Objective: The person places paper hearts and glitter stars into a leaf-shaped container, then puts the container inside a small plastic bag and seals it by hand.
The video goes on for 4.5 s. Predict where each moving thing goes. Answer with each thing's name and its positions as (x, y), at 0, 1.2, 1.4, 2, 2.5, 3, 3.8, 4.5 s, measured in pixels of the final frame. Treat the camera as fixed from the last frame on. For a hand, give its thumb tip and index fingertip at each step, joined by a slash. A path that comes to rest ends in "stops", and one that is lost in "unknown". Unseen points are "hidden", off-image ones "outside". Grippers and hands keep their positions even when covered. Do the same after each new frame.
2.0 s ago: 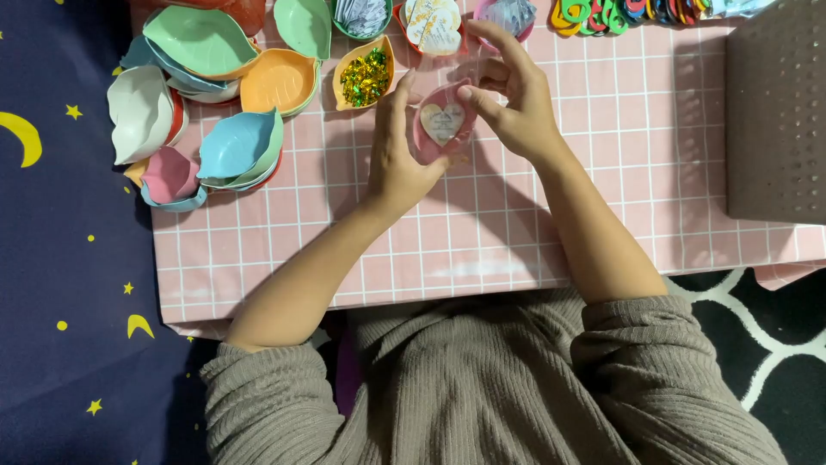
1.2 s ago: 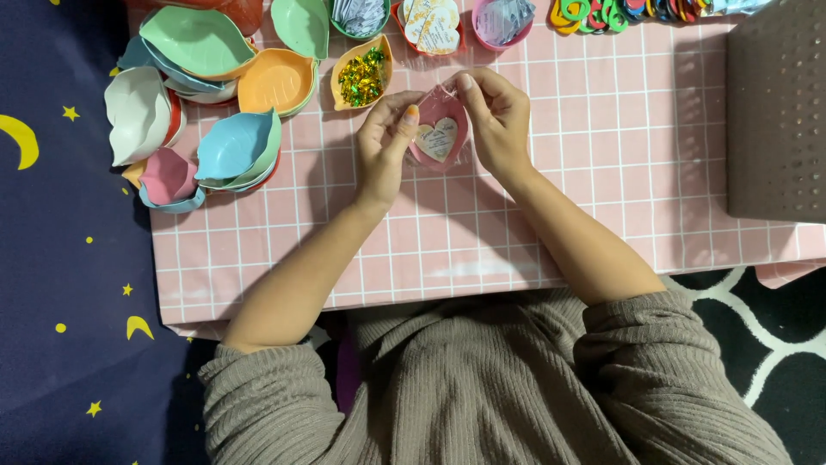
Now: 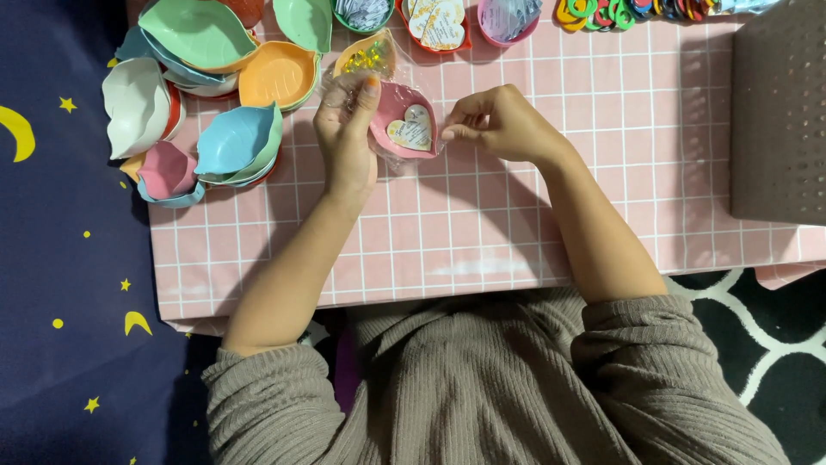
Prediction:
pink leaf dish with paper heart in clear bag: (404, 123) (438, 160) (436, 164) (430, 165) (431, 167) (428, 167) (435, 170) (437, 163)
left hand: (373, 83)/(368, 75) (422, 119)/(422, 108) (426, 121)/(427, 118) (427, 118)/(433, 121) (423, 124)/(423, 124) (419, 120)/(426, 121) (426, 124)/(428, 124) (424, 120)/(420, 116)
right hand: (442, 137)/(443, 134) (441, 106)/(442, 121) (441, 108)/(439, 120) (437, 119)/(437, 130) (441, 120)/(447, 137) (434, 124)/(429, 125) (441, 114)/(444, 130) (444, 114)/(430, 118)

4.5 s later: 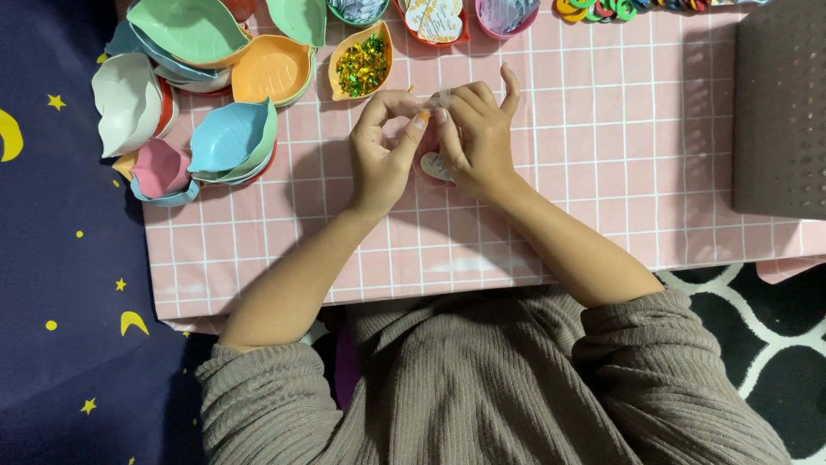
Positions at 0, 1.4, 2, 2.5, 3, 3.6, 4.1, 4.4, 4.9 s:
pink leaf dish with paper heart in clear bag: (435, 158) (433, 173) (437, 168) (436, 143) (430, 149) (482, 104) (495, 103) (492, 107) (494, 112)
gold twist tie: (410, 89) (410, 89) (410, 89) (410, 89) (410, 89) (410, 89) (410, 89) (412, 95) (415, 105)
left hand: (421, 114)/(418, 110) (426, 113)/(422, 114) (424, 115)/(423, 107) (419, 114)/(426, 103) (423, 113)/(423, 112) (377, 76)/(384, 72) (386, 95)/(403, 93) (397, 88)/(402, 108) (393, 97)/(404, 111)
right hand: (442, 107)/(428, 112) (437, 113)/(434, 120) (439, 114)/(432, 117) (424, 129)/(430, 125) (424, 133)/(417, 120) (484, 72)/(464, 81) (505, 57)/(478, 61) (502, 63)/(475, 68) (501, 67)/(478, 79)

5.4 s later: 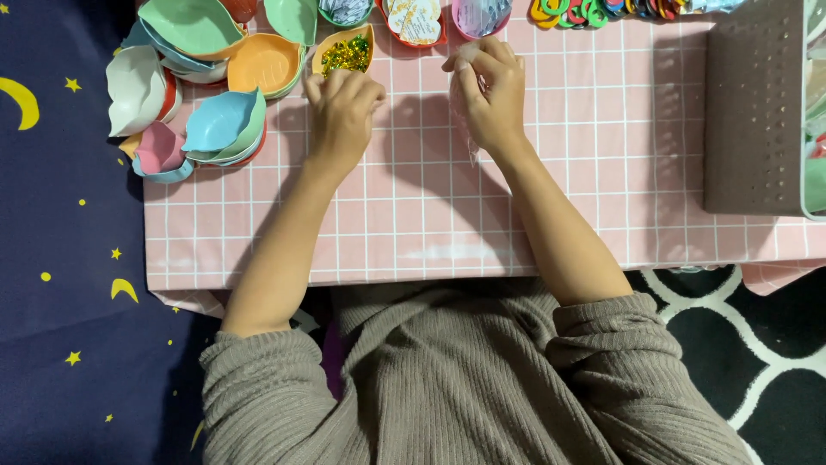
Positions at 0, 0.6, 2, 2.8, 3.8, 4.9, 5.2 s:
pink leaf dish with paper heart in clear bag: (461, 106) (452, 114) (450, 119) (445, 106) (438, 131) (446, 168) (456, 169)
left hand: (373, 94)/(380, 102) (305, 50)/(325, 56) (324, 59)/(338, 72) (330, 58)/(342, 59) (421, 100)/(427, 91) (439, 130)/(440, 122) (439, 136)/(435, 128)
right hand: (464, 61)/(445, 75) (449, 77)/(434, 91) (446, 83)/(433, 98) (439, 79)/(424, 81) (417, 94)/(422, 93) (425, 122)/(427, 116) (418, 117)/(426, 111)

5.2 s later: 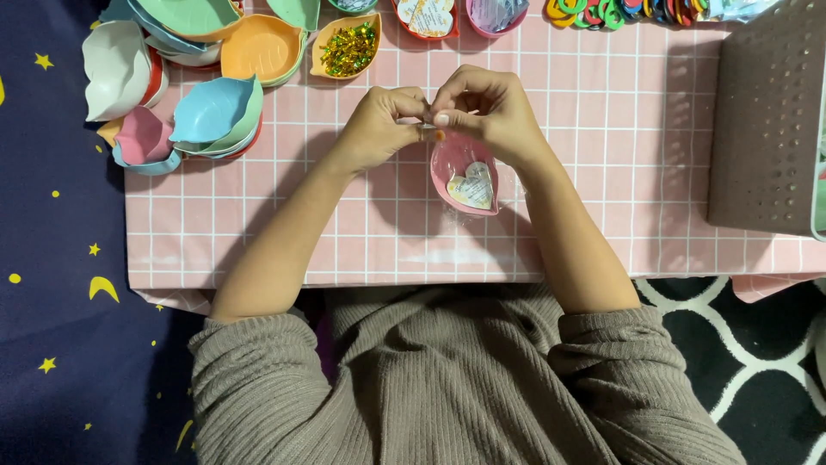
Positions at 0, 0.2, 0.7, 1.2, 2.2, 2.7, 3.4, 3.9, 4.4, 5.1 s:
pink leaf dish with paper heart in clear bag: (465, 173) (461, 170) (452, 158) (446, 169) (434, 169) (436, 154) (434, 150) (426, 172) (415, 141) (446, 140)
left hand: (447, 137)/(444, 128) (445, 126)/(451, 107) (439, 104)/(443, 88) (440, 118)/(437, 111) (420, 104)/(414, 104) (413, 97)/(407, 97) (427, 94)/(407, 64) (437, 112)/(407, 51) (420, 101)/(401, 47) (434, 105)/(431, 93)
right hand: (429, 117)/(438, 112) (429, 113)/(445, 96) (437, 104)/(449, 90) (432, 121)/(433, 111) (425, 117)/(427, 103) (424, 106)/(433, 108) (434, 100)/(445, 66) (426, 124)/(412, 103) (439, 96)/(435, 100) (441, 92)/(442, 99)

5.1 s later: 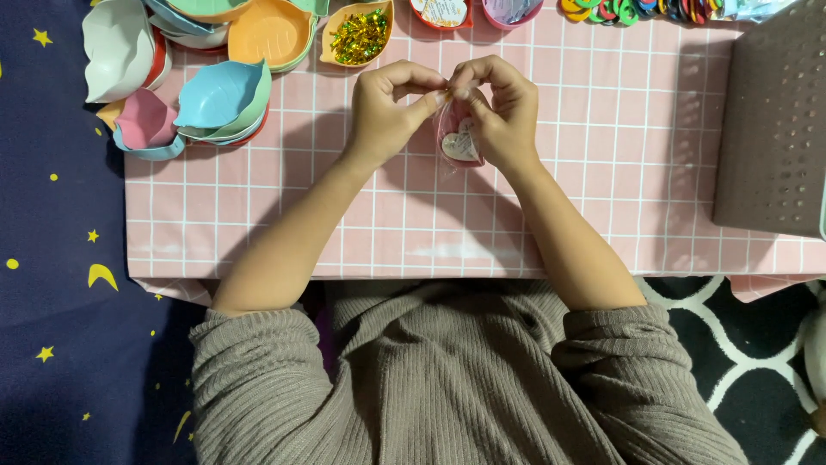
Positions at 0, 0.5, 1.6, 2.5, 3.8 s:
left hand: (448, 96)/(446, 83) (451, 96)/(457, 90) (447, 93)/(451, 99) (446, 96)/(448, 92) (424, 65)/(429, 59)
right hand: (456, 82)/(458, 90) (475, 88)/(470, 86) (462, 76)/(463, 74) (463, 71)/(458, 65) (449, 85)/(437, 79)

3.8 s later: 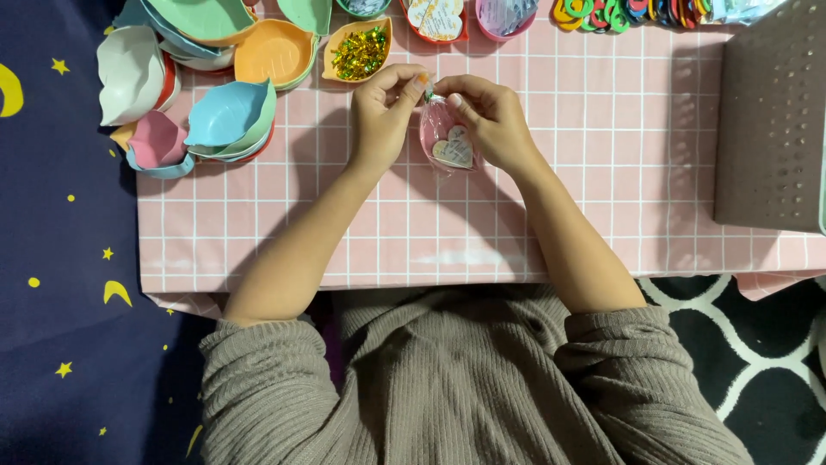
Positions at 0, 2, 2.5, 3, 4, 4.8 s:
left hand: (424, 78)/(429, 73) (448, 111)/(453, 113) (450, 116)/(455, 117) (445, 126)/(448, 110) outside outside

